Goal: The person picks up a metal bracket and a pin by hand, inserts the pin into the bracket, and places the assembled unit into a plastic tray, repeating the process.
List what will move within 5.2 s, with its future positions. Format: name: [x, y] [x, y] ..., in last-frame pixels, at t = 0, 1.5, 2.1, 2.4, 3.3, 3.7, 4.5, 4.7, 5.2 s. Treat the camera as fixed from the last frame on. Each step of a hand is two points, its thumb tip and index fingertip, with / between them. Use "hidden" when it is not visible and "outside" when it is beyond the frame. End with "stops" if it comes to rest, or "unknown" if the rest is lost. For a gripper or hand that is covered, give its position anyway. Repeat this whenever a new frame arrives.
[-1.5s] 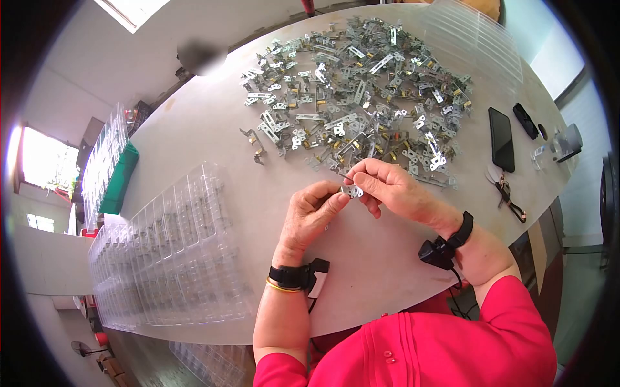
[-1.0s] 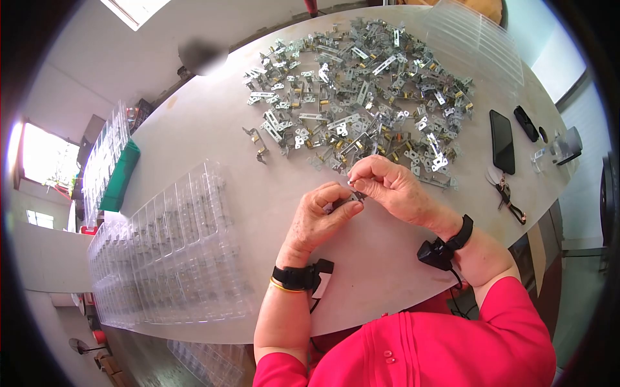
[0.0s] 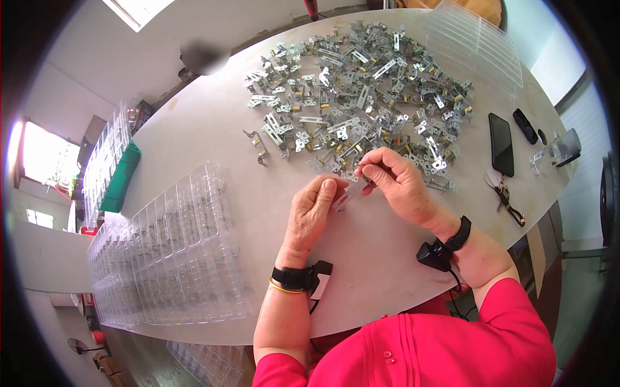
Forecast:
slotted metal bracket: [341, 196] [301, 177] [311, 188] [318, 186] [317, 188] [331, 195] [338, 167] [321, 158] [327, 160]
thin metal pin: [356, 168] [315, 177] [321, 180] [327, 185] [330, 188] [325, 173] [334, 140] [336, 137] [331, 169]
left hand: [332, 179]/[345, 185] [283, 171]/[297, 163] [308, 174]/[315, 171] [317, 179]/[320, 173] [319, 180]/[323, 176] [328, 187]/[336, 185] [329, 183]/[340, 188] [316, 177]/[327, 181] [322, 178]/[324, 181]
right hand: [365, 169]/[361, 169] [324, 178]/[321, 179] [334, 181]/[335, 179] [334, 185]/[338, 183] [343, 183]/[345, 185] [336, 169]/[333, 172] [345, 142]/[344, 146] [348, 141]/[349, 142] [341, 172]/[347, 171]

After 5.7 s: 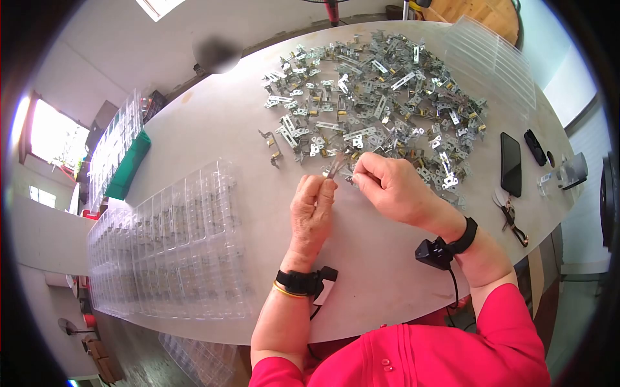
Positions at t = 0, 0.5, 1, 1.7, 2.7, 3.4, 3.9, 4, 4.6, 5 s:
slotted metal bracket: [337, 166] [351, 177] [340, 162] [315, 158] [176, 254] [190, 265] [192, 271] stops
thin metal pin: [349, 176] [352, 160] [357, 146] [351, 230] stops
left hand: [331, 183]/[333, 187] [342, 188]/[346, 192] [339, 184]/[334, 180] [321, 175]/[318, 173] [179, 264]/[178, 274] [190, 271]/[183, 278] [272, 164]/[271, 168] [281, 142]/[281, 145] [277, 142]/[258, 145] [271, 145]/[263, 144]
right hand: [360, 174]/[365, 174] [361, 156]/[360, 159] [364, 147]/[364, 148] [365, 228]/[366, 224] stops

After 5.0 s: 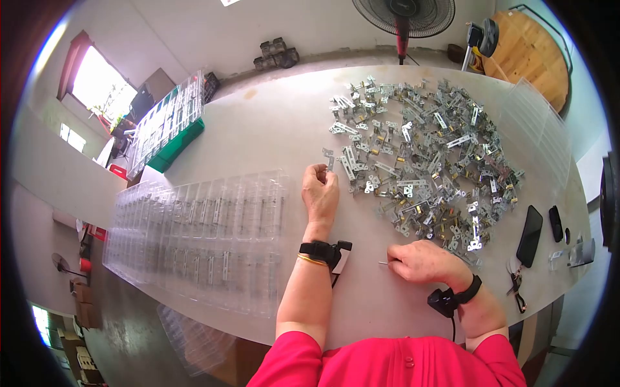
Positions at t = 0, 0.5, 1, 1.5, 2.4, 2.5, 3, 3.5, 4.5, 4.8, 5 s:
thin metal pin: [384, 263] [350, 287] [342, 285] [339, 301] [368, 233] [371, 225] [386, 182] [388, 185] [386, 194] [390, 190] [393, 187]
slotted metal bracket: [329, 164] [326, 165] [323, 165] [337, 165] [348, 168] [350, 170] [348, 182] [363, 194] [376, 199] [379, 202] [382, 202]
left hand: [331, 172]/[323, 167] [328, 167]/[325, 164] [324, 165]/[322, 162] [338, 168]/[337, 164] [348, 176]/[346, 169] [350, 177]/[349, 170] [347, 176]/[354, 172] [359, 178]/[372, 188] [380, 192]/[384, 201] [387, 197]/[387, 207] [391, 202]/[389, 210]
right hand: [395, 264]/[397, 261] [361, 288]/[360, 286] [349, 285]/[347, 290] [350, 303]/[352, 308] [364, 292]/[366, 295] [367, 270]/[368, 275] [393, 190]/[392, 193] [399, 191]/[400, 191] [393, 196]/[393, 189] [392, 196]/[394, 201] [395, 197]/[399, 204]

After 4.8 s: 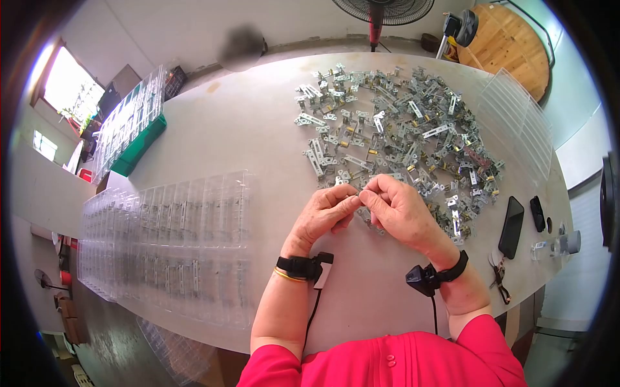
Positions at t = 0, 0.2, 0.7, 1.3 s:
thin metal pin: [363, 188] [366, 185] [375, 177] [361, 189]
slotted metal bracket: [351, 200] [353, 201] [337, 197] [336, 196]
left hand: [360, 195]/[359, 205] [363, 200]/[362, 208] [340, 184]/[351, 196] [336, 183]/[349, 194]
right hand: [365, 195]/[367, 199] [368, 196]/[373, 203] [381, 179]/[384, 188] [372, 195]/[374, 198]

